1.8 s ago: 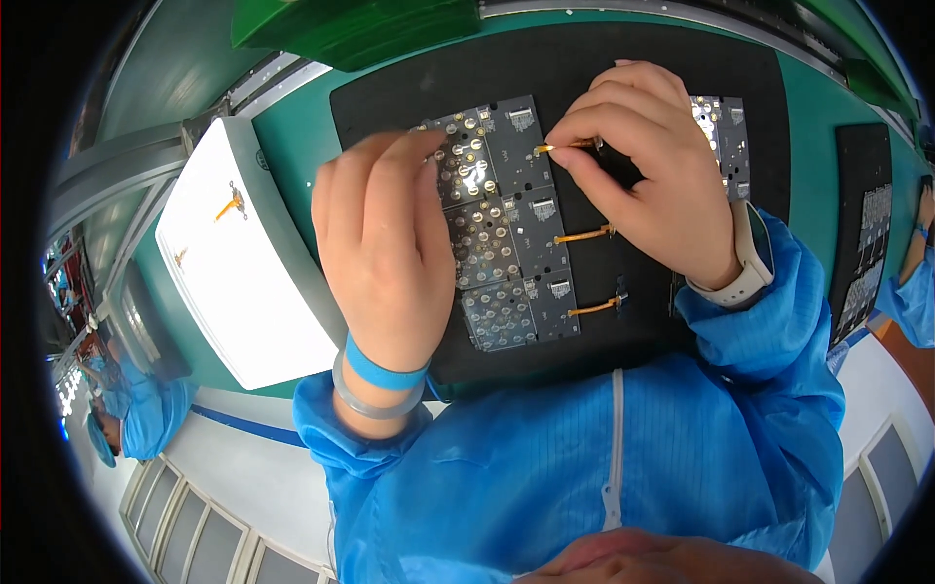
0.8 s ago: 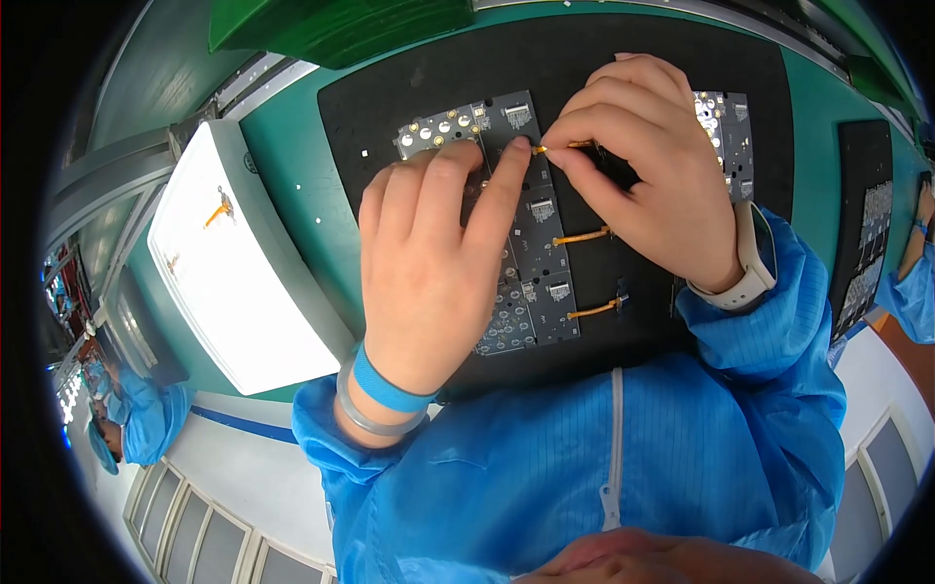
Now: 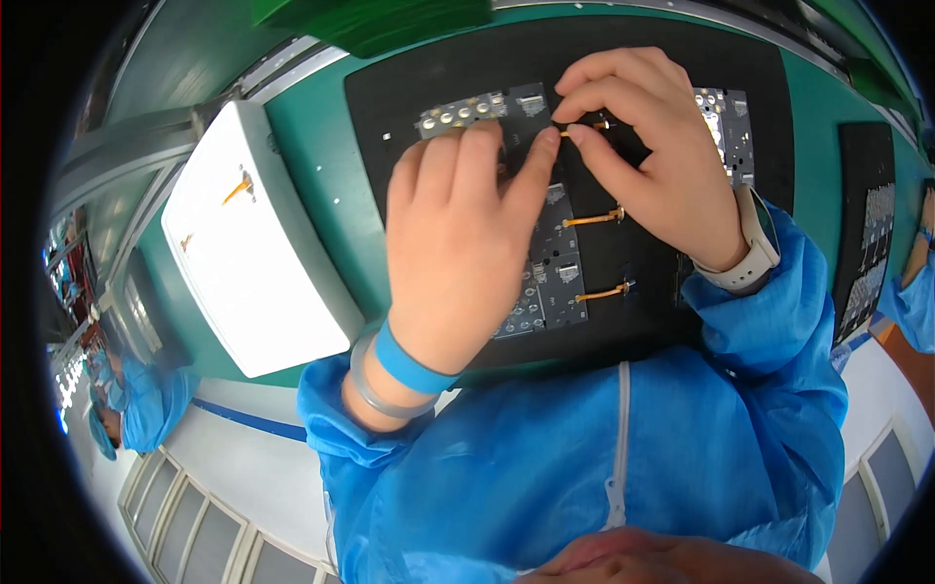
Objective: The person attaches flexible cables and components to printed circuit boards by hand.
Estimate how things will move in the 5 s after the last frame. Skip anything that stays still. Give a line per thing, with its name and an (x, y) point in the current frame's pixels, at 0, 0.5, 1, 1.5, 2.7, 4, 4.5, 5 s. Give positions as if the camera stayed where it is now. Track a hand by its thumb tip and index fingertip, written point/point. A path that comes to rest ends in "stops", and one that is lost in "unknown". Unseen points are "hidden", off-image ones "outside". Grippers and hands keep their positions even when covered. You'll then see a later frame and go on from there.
orange flex cable with small end board: (238, 188) (240, 182) (241, 177) (689, 204) (727, 166) (756, 140) stops
left hand: (508, 199)/(536, 138) (272, 183)/(254, 170) (227, 195)/(226, 191) (585, 196)/(635, 178) (676, 171)/(694, 153) (673, 176)/(699, 139) (660, 177)/(696, 130) (660, 175)/(701, 131)
right hand: (586, 130)/(577, 119) (685, 138)/(675, 115) (704, 155)/(695, 137) (651, 213)/(651, 167) (710, 185)/(723, 172) (738, 156)/(744, 145) (734, 147)/(738, 139) unknown

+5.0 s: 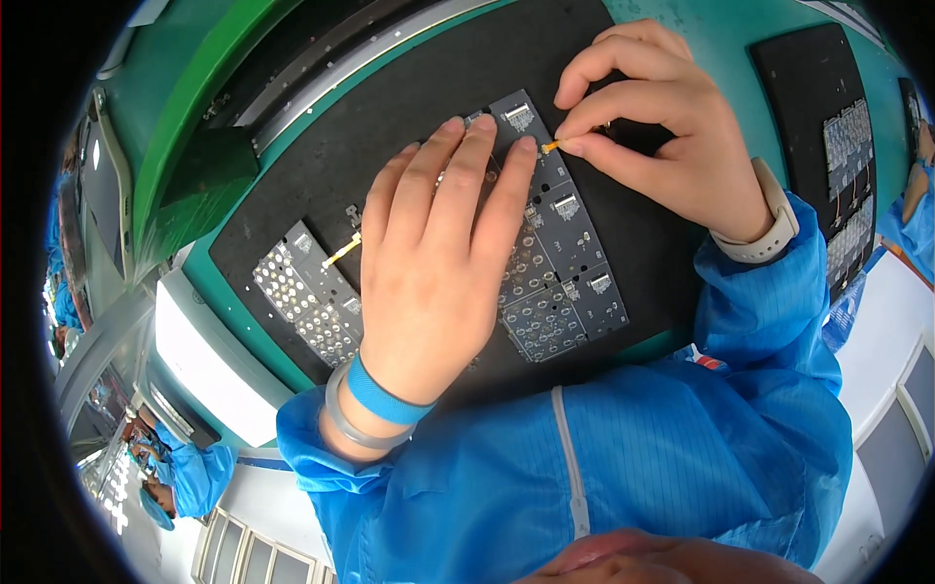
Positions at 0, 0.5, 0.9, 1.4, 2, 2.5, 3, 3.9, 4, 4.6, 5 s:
orange flex cable with small end board: hidden hidden hidden (179, 332) (233, 324) (567, 274) (550, 266) (609, 234) (617, 227) (621, 221) (620, 220)
left hand: (486, 220)/(519, 147) (494, 220)/(532, 147) (199, 339)/(179, 334) (178, 344)/(174, 338) (402, 333)/(401, 326) (509, 263)/(518, 254) (498, 250)/(505, 240) (517, 264)/(522, 251) (517, 267)/(519, 257) (544, 291)/(557, 224) (535, 289)/(559, 221)

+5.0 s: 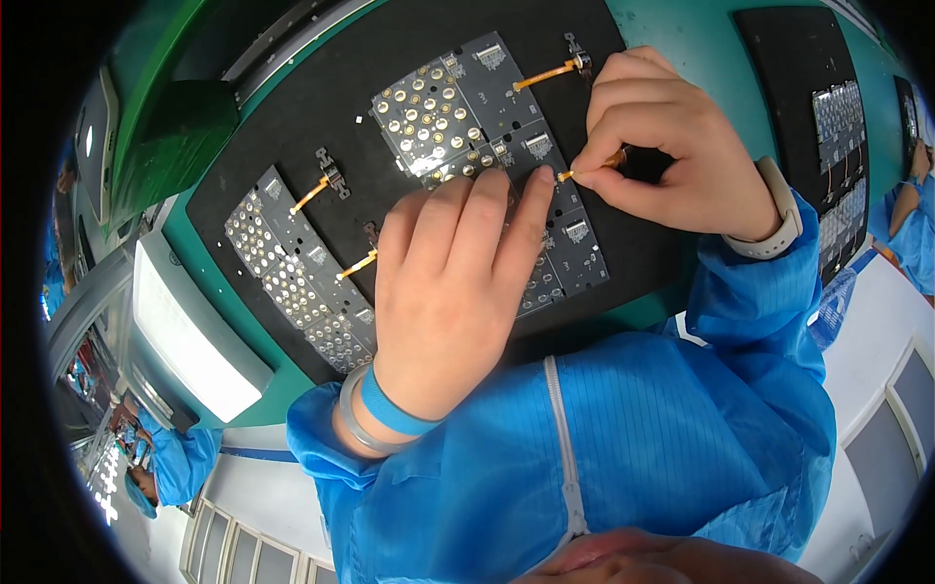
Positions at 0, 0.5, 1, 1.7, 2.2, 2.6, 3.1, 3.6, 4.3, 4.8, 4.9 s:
orange flex cable with small end board: (592, 168) (587, 177) (581, 186) stops
white tray of orange flex cables: hidden hidden hidden hidden hidden hidden hidden hidden (194, 350) (195, 310) (197, 306)
left hand: (505, 251)/(531, 179) (514, 246)/(548, 167) (505, 269)/(550, 219) outside outside outside outside (208, 541)/(155, 465) (216, 456)/(195, 425) (198, 405)/(185, 378) (197, 400)/(183, 372)

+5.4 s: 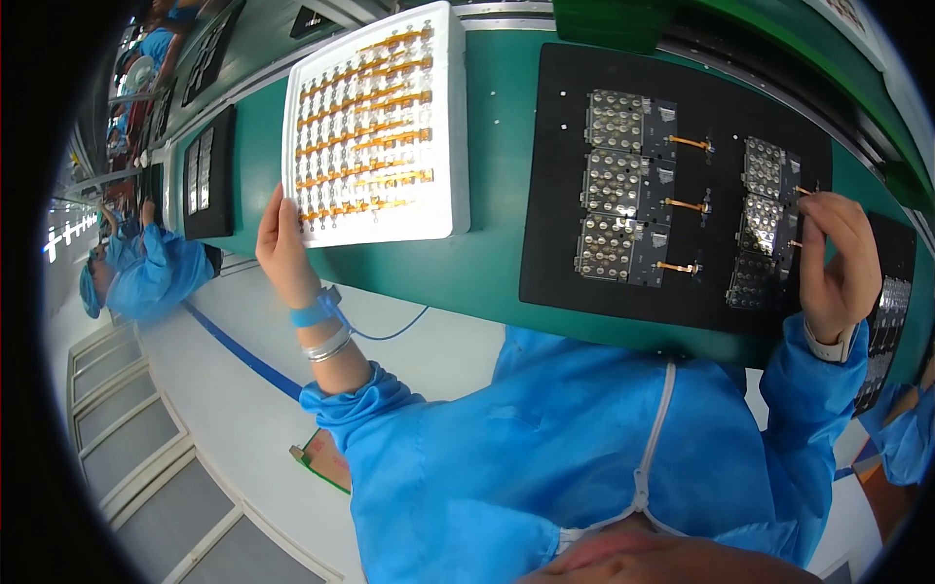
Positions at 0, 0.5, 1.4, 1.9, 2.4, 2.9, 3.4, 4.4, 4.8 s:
orange flex cable with small end board: hidden hidden (405, 230) (711, 319) (706, 319) (708, 323) (748, 296) (746, 296) (759, 286)
left hand: (285, 203)/(281, 186) (343, 205)/(337, 185) (380, 238)/(383, 231) (698, 327)/(726, 313) (707, 314)/(724, 302) (709, 318)/(725, 306) (709, 349)/(724, 337) (709, 309)/(746, 284) (712, 303)/(748, 281)
right hand: (807, 217)/(811, 205) (819, 231)/(819, 218) (814, 273)/(818, 262) (713, 327)/(729, 296) (728, 328)/(739, 314) (736, 330)/(745, 318) (768, 301)/(775, 298) (763, 297)/(769, 296) (767, 292)/(780, 278)

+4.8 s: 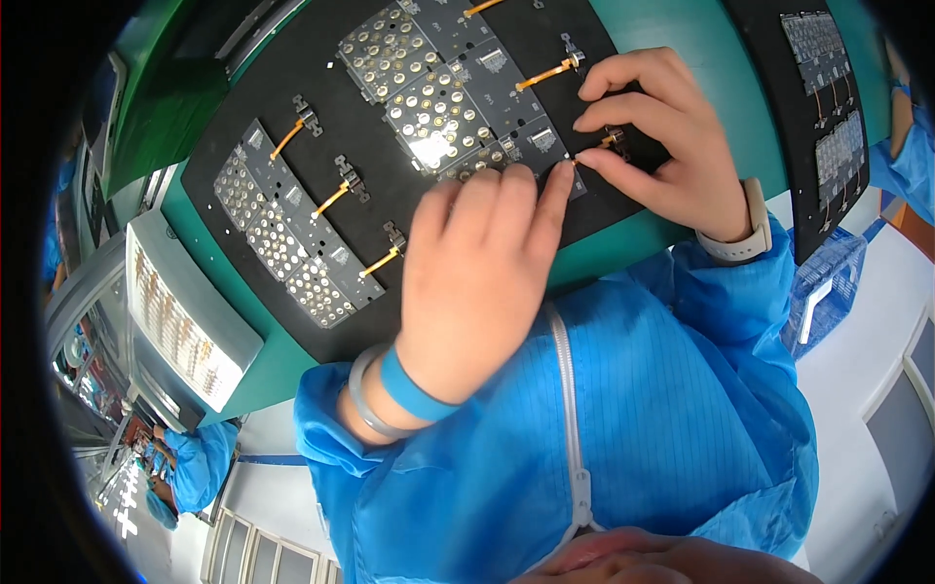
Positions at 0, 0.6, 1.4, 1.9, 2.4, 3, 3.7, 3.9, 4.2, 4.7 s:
orange flex cable with small end board: (598, 147) (665, 203) (665, 203) hidden hidden hidden hidden hidden hidden hidden
black mat with circuit boards: (389, 164) (452, 173) (808, 76) (797, 28) (820, 79) stops
black mat with circuit boards: hidden hidden (166, 391) (166, 391) (166, 391) (165, 389) (218, 411) (218, 423) (223, 453) (300, 309)
left hand: (512, 234)/(550, 169) (277, 288)/(288, 285) (464, 231)/(465, 215) (344, 279)/(331, 248) (210, 386)/(215, 399) (200, 394)/(217, 409) (273, 449)/(268, 423) (251, 440)/(243, 423) (273, 482)/(262, 470) (243, 472)/(231, 459)
right hand: (599, 157)/(596, 131) (677, 69)/(653, 72) (870, 202)/(857, 184) (823, 79)/(816, 58) outside (396, 11)/(403, 6) (400, 14)/(404, 6) (387, 31)/(390, 22) (404, 52)/(405, 46) (326, 150)/(319, 145)

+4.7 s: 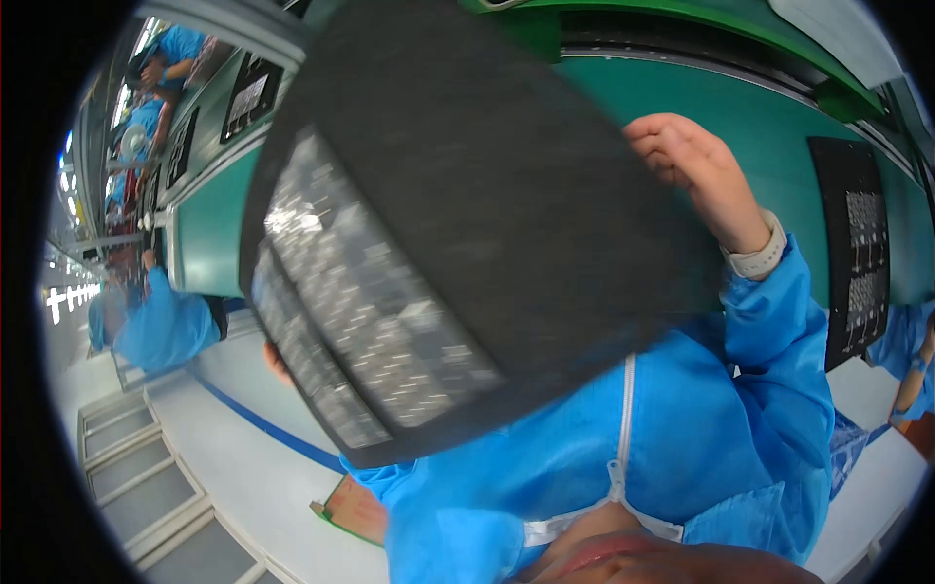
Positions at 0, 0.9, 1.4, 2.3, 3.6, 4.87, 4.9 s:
black mat with circuit boards: (460, 241) (618, 167) stops
small bunch of orange flex cables: hidden (346, 226) (341, 232) (594, 233) (648, 256) (656, 241) (654, 241)
left hand: (246, 345)/(239, 326) (319, 230)/(312, 225) (356, 243)/(346, 227) (582, 246)/(582, 227) (571, 278)/(598, 245) (593, 270)/(622, 239) (602, 269)/(626, 235)
right hand: (664, 140)/(635, 137) (798, 206)/(801, 184) (782, 175)/(775, 153) (587, 253)/(577, 225) (654, 254)/(667, 266) (679, 248)/(682, 250) (670, 257)/(672, 257)

